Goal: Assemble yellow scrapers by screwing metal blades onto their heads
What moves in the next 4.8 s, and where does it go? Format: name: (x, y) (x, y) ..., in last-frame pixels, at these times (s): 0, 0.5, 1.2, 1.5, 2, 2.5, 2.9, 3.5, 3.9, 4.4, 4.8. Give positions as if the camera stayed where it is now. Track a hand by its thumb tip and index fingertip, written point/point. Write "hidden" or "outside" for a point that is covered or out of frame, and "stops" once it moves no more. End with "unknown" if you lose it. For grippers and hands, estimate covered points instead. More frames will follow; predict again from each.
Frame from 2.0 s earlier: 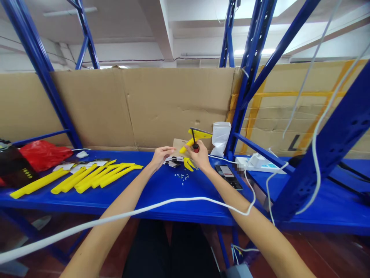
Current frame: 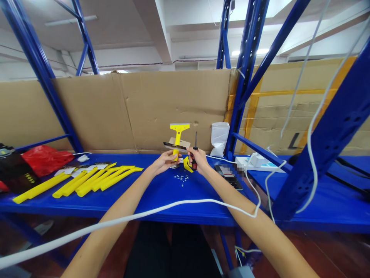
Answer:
yellow scraper with fitted blade: (178, 138) (185, 149) (172, 157) (170, 158) (166, 162) (166, 166) (170, 163) (170, 153) (126, 160) (80, 180) (92, 182)
printed cardboard sleeve: (177, 145) (191, 135) (180, 140) (177, 142) (171, 142) (176, 149) (180, 147) (178, 149) (133, 139) (97, 162) (103, 165)
red and black screwdriver: (195, 152) (203, 148) (196, 152) (194, 153) (193, 152) (193, 153) (197, 152) (194, 154) (191, 157) (190, 158) (189, 158)
left hand: (178, 156)/(179, 152) (180, 166)/(184, 160) (176, 147)/(179, 151) (174, 144)/(176, 152) (172, 147)/(171, 153) (175, 156)/(173, 157) (176, 152)/(180, 155) (175, 151)/(178, 146) (131, 141)/(132, 149) (101, 164)/(96, 169) (104, 171)/(94, 167)
right hand: (186, 147)/(190, 153) (198, 139)/(201, 145) (187, 147)/(189, 149) (184, 149)/(188, 150) (183, 148)/(184, 146) (181, 147)/(188, 150) (186, 145)/(193, 150) (184, 146)/(188, 151) (182, 154)/(184, 155) (180, 155)/(181, 157) (180, 156)/(180, 158)

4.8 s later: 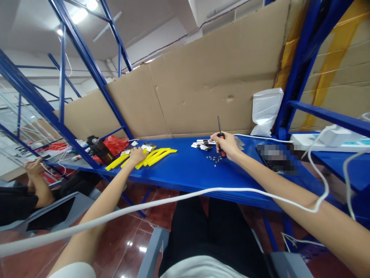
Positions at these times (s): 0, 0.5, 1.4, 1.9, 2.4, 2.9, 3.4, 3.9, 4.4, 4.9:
red and black screwdriver: (221, 138) (220, 138) (224, 134) (238, 122) (236, 133) (237, 136) (234, 137) (236, 126) (221, 133) (219, 134)
yellow scraper body: hidden (129, 160) (193, 128) (195, 133) (190, 132) (195, 135) (196, 137) (196, 140) (196, 151) (194, 152)
metal scraper blade: hidden hidden hidden hidden hidden hidden hidden (226, 125) (209, 133) (205, 137)
left hand: (148, 152)/(142, 150) (148, 152)/(146, 149) (192, 122)/(195, 127) (195, 128)/(197, 129) (189, 126)/(192, 127) (196, 130)/(198, 131) (199, 132)/(200, 133) (199, 133)/(199, 133) (204, 142)/(206, 138) (207, 136)/(205, 140)
right hand: (211, 136)/(211, 139) (209, 136)/(211, 139) (213, 129)/(215, 135) (231, 127)/(232, 126) (237, 141)/(239, 139) (235, 146)/(238, 147) (234, 144)/(236, 145) (228, 128)/(229, 130) (209, 132)/(213, 135) (209, 133)/(213, 139)

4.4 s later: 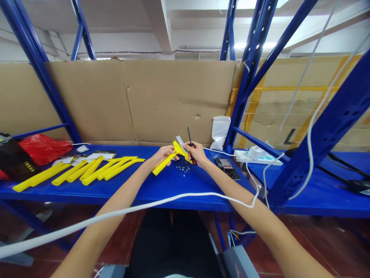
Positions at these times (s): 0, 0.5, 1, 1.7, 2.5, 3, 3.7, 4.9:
red and black screwdriver: (191, 145) (190, 146) (195, 150) (200, 143) (197, 144) (191, 148) (190, 149) (188, 152)
metal scraper blade: (181, 144) (177, 148) (172, 141) (173, 143) (176, 148) (179, 152) (176, 148) (177, 149)
yellow clamp plate: hidden hidden (192, 154) (193, 143) (188, 142) (179, 145) (175, 148) (175, 149)
left hand: (176, 152)/(178, 149) (179, 146)/(177, 150) (174, 141)/(170, 144) (175, 143)/(173, 146) (177, 148)/(176, 150) (179, 149)/(177, 150) (176, 150)/(177, 149) (178, 152)/(179, 152)
right hand: (182, 143)/(184, 146) (182, 144)/(183, 150) (193, 155)/(195, 155) (191, 142)/(194, 144) (187, 138)/(193, 140) (181, 143)/(186, 147) (180, 145)/(184, 149) (177, 150)/(182, 152)

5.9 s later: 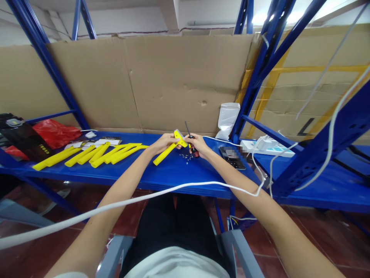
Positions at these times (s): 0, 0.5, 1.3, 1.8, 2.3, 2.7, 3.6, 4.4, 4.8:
red and black screwdriver: (191, 139) (191, 139) (190, 139) (195, 135) (201, 154) (200, 158) stops
yellow scraper body: (168, 151) (167, 149) (168, 147) (168, 143) (169, 144) (169, 144) (169, 145) (169, 151) (170, 152)
right hand: (180, 138)/(185, 140) (181, 138)/(186, 140) (179, 138)/(183, 140) (188, 136)/(191, 135) (196, 145)/(190, 138) (198, 149)/(197, 148) (192, 157)/(193, 157) (185, 147)/(186, 147) (181, 148)/(187, 146)

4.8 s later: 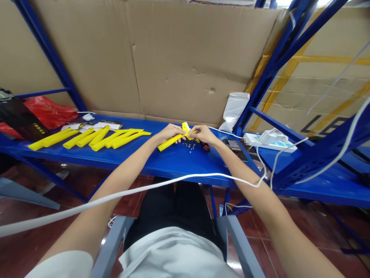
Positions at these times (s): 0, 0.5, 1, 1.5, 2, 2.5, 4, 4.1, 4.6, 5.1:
metal scraper blade: (188, 127) (184, 122) (184, 120) (187, 128) (187, 128) (188, 130) (191, 119) (192, 117) (187, 119) (187, 120)
yellow clamp plate: (186, 130) (182, 124) (182, 122) (185, 130) (185, 130) (189, 137) (186, 126) (187, 128) stops
left hand: (188, 133)/(185, 135) (183, 126)/(182, 128) (182, 124)/(181, 126) (186, 131)/(185, 132) (186, 132)/(186, 132) (191, 138)/(188, 139) (188, 128)/(185, 131) (189, 129)/(186, 132) stops
right hand: (185, 136)/(191, 135) (186, 136)/(193, 133) (190, 150)/(191, 149) (190, 133)/(192, 133) (189, 133)/(192, 134) (186, 132)/(190, 133) (189, 126)/(194, 128) (191, 123)/(195, 124) (191, 123)/(191, 124) (189, 124)/(190, 126)

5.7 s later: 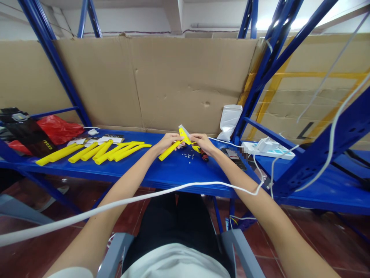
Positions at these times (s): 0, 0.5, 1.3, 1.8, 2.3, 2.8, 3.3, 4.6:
yellow scraper body: (172, 148) (172, 147) (171, 145) (172, 147) (172, 147) (172, 147) (172, 149) (184, 139)
left hand: (187, 138)/(184, 140) (185, 137)/(184, 138) (182, 133)/(181, 135) (184, 136)/(184, 138) (186, 137)/(184, 140) (187, 138)/(185, 141) (188, 141)/(186, 142) (181, 143)/(192, 139)
right hand: (187, 136)/(188, 140) (188, 137)/(189, 137) (187, 137)/(187, 136) (187, 137)/(187, 139) (187, 138)/(185, 135) (187, 138)/(184, 134) (186, 139)/(186, 137) (190, 134)/(192, 134)

